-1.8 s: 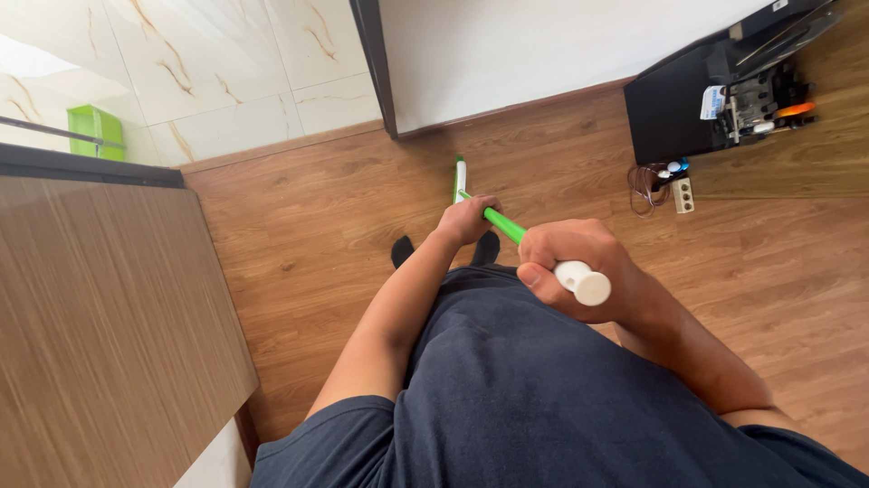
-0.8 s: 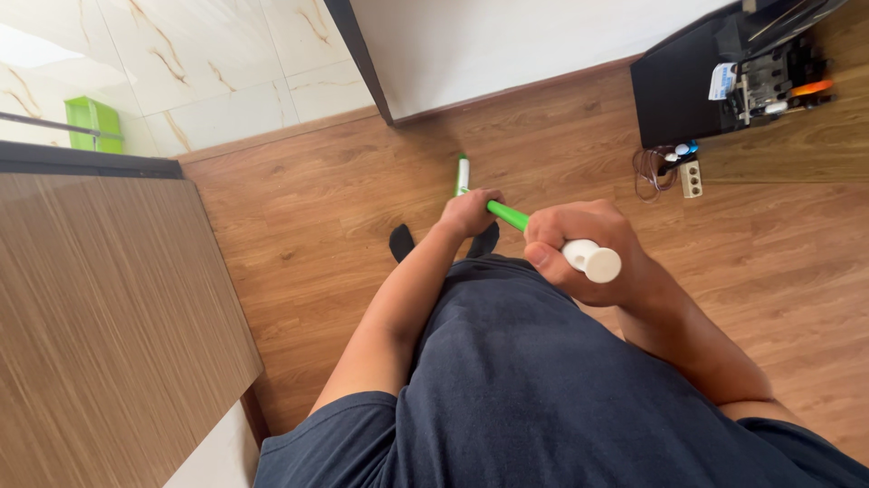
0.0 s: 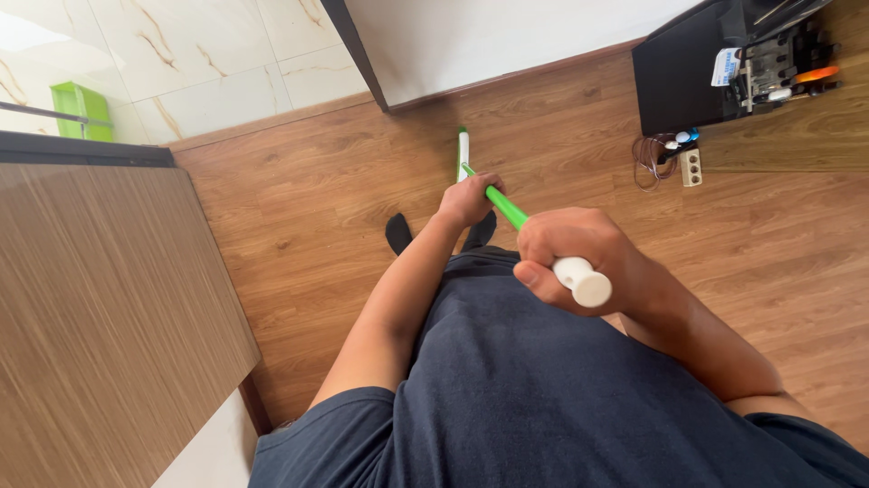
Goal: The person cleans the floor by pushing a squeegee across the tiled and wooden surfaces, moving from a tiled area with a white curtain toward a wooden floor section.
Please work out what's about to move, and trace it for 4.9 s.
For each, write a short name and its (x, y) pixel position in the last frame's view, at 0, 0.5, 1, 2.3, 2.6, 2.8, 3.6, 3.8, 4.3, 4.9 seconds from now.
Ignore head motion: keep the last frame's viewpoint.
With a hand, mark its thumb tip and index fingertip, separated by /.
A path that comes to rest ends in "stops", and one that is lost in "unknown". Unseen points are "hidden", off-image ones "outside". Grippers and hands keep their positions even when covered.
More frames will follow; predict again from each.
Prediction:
green and white long-handled squeegee: (500, 202) (489, 193) (523, 193) (559, 186) (569, 188) (542, 188) (506, 191) (494, 193) (488, 203) (492, 201)
left hand: (495, 199)/(499, 194) (479, 192)/(477, 187) (509, 192)/(512, 184) (528, 181)/(529, 177) (544, 181)/(547, 178) (518, 183)/(521, 180) (498, 189)/(502, 184) (488, 190)/(492, 185) (491, 197)/(495, 192) (499, 196)/(504, 190)
right hand: (520, 268)/(552, 273) (565, 243)/(591, 265) (568, 246)/(603, 257) (673, 237)/(691, 245) (639, 251)/(668, 254) (621, 236)/(647, 246) (538, 233)/(565, 247) (535, 238)/(559, 255) (474, 265)/(503, 273) (476, 269)/(504, 279)

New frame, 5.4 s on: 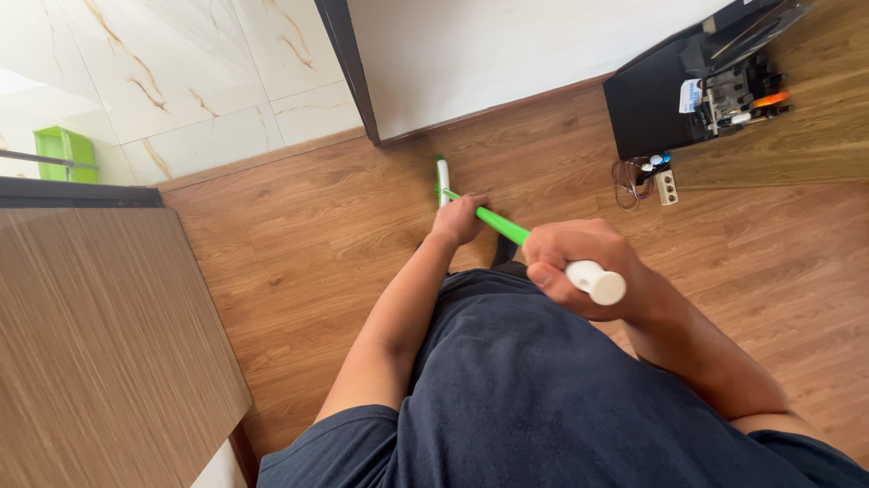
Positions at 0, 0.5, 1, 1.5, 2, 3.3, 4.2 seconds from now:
green and white long-handled squeegee: (492, 220) (520, 215) (568, 202) (558, 206) (583, 207) (636, 190) (662, 184)
left hand: (484, 215)/(488, 212) (504, 214)/(507, 210) (541, 202)/(545, 197) (524, 207)/(526, 204) (553, 210)/(555, 204) (589, 195)/(589, 191) (606, 193)/(608, 186)
right hand: (531, 269)/(561, 279) (566, 258)/(595, 267) (653, 259)/(686, 266) (670, 241)/(693, 250) (661, 253)/(689, 257) (789, 216)/(815, 222) (828, 216)/(855, 218)

